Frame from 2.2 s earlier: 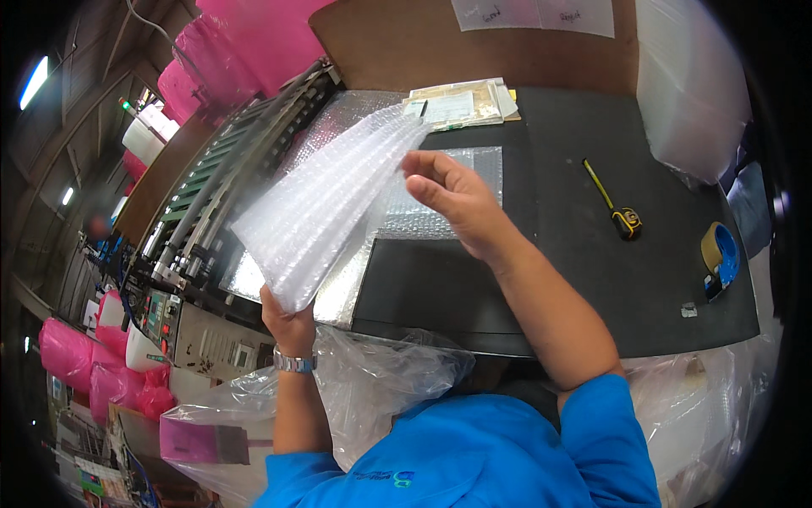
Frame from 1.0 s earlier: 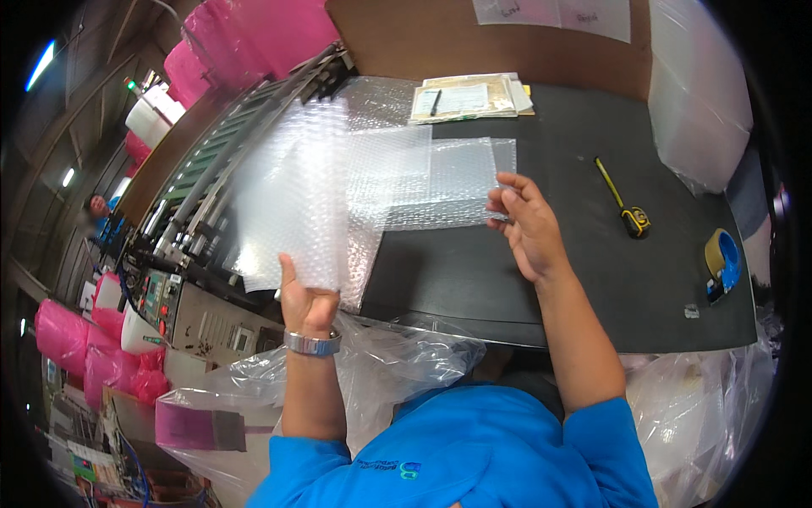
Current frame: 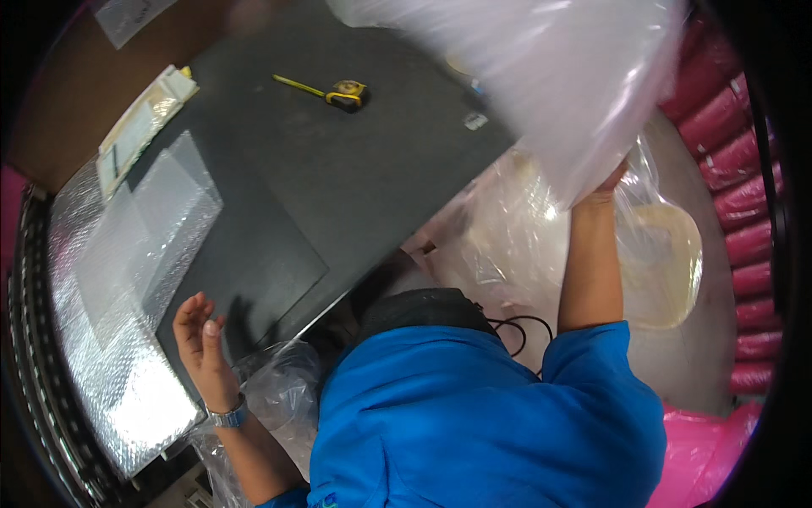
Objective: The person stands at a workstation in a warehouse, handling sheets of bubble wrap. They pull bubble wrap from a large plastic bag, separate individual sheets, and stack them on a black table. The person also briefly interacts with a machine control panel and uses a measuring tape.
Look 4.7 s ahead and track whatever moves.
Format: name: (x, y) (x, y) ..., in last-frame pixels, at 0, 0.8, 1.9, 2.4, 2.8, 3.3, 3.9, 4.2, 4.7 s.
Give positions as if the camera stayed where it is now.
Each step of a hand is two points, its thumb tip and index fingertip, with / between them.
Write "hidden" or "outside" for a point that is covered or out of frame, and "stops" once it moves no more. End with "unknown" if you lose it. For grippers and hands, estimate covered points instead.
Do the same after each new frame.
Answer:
stack of clear bubble wrap sheets: (150, 239) (150, 239) (147, 239) (91, 207) (111, 219) (93, 260) (114, 199) (90, 229) (117, 201)
left hand: (210, 322)/(193, 299) (253, 480)/(272, 419) (125, 286)/(109, 290) (98, 270)/(79, 266) (107, 271)/(85, 255) (133, 269)/(103, 243) (136, 253)/(125, 242) (139, 255)/(127, 243) (144, 250)/(126, 236)
right hand: (617, 132)/(591, 113) (590, 196)/(612, 211) (181, 161)/(204, 139) (165, 182)/(163, 130) (168, 175)/(169, 127) (95, 215)/(47, 185) (188, 137)/(200, 105) (83, 165)/(71, 144) unknown

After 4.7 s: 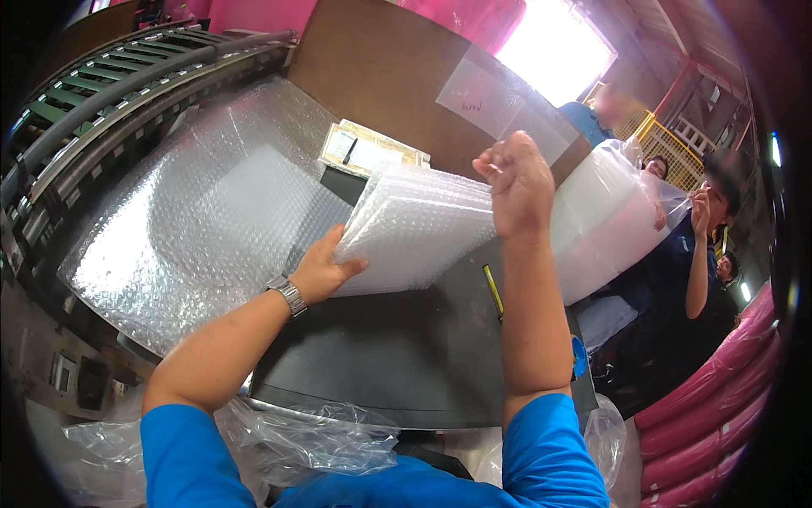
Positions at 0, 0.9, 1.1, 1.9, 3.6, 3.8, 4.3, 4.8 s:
stack of clear bubble wrap sheets: (412, 229) (401, 181) (398, 168) (411, 187) (435, 240) (381, 165) (358, 179) (475, 304)
left hand: (366, 264)/(355, 231) (348, 229)/(333, 200) (341, 224)/(325, 197) (335, 233)/(326, 204) (352, 258)/(349, 228) (322, 203)/(325, 195) (295, 191)/(315, 195) (377, 329)/(375, 287)
right hand: (520, 136)/(504, 158) (502, 259)/(493, 278) (457, 297)/(457, 310) (439, 182)/(445, 166) (491, 221)/(472, 199) (549, 226)/(537, 214) (469, 316)/(456, 306) (490, 362)/(513, 314)

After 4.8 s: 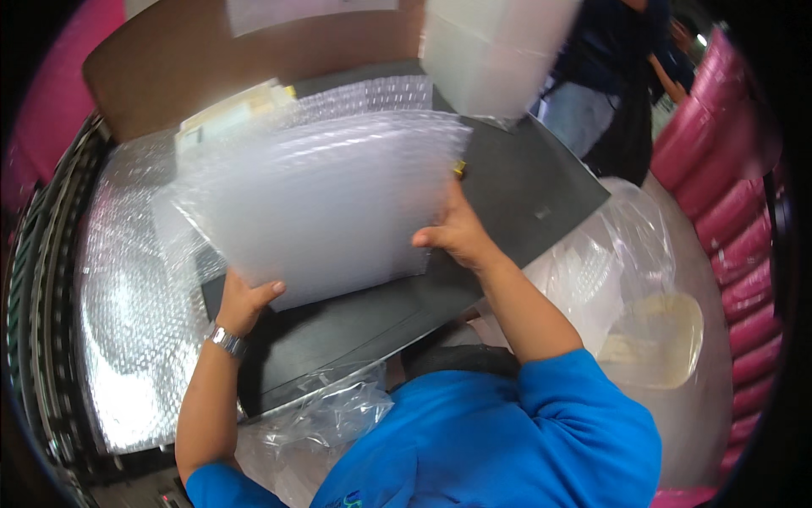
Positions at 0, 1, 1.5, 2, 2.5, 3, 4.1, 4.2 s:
stack of clear bubble wrap sheets: (324, 203) (627, 282) hidden hidden hidden hidden hidden hidden
stack of clear bubble wrap sheets: (184, 235) (184, 235) (184, 235) (225, 229) (229, 224) (217, 236) (229, 242) (234, 240)
left hand: (284, 287)/(266, 247) (287, 288)/(277, 244) (273, 274)/(270, 253) (184, 245)/(184, 241) (216, 265)/(192, 248) (195, 244)/(178, 237) (244, 262)/(223, 239) (254, 262)/(234, 236)
right hand: (408, 240)/(415, 163) (635, 316)/(637, 317) (589, 189)/(597, 171) (275, 180)/(301, 148) (278, 175)/(290, 160) (291, 166)/(280, 174) (281, 163)/(271, 181) (279, 171)/(274, 180)

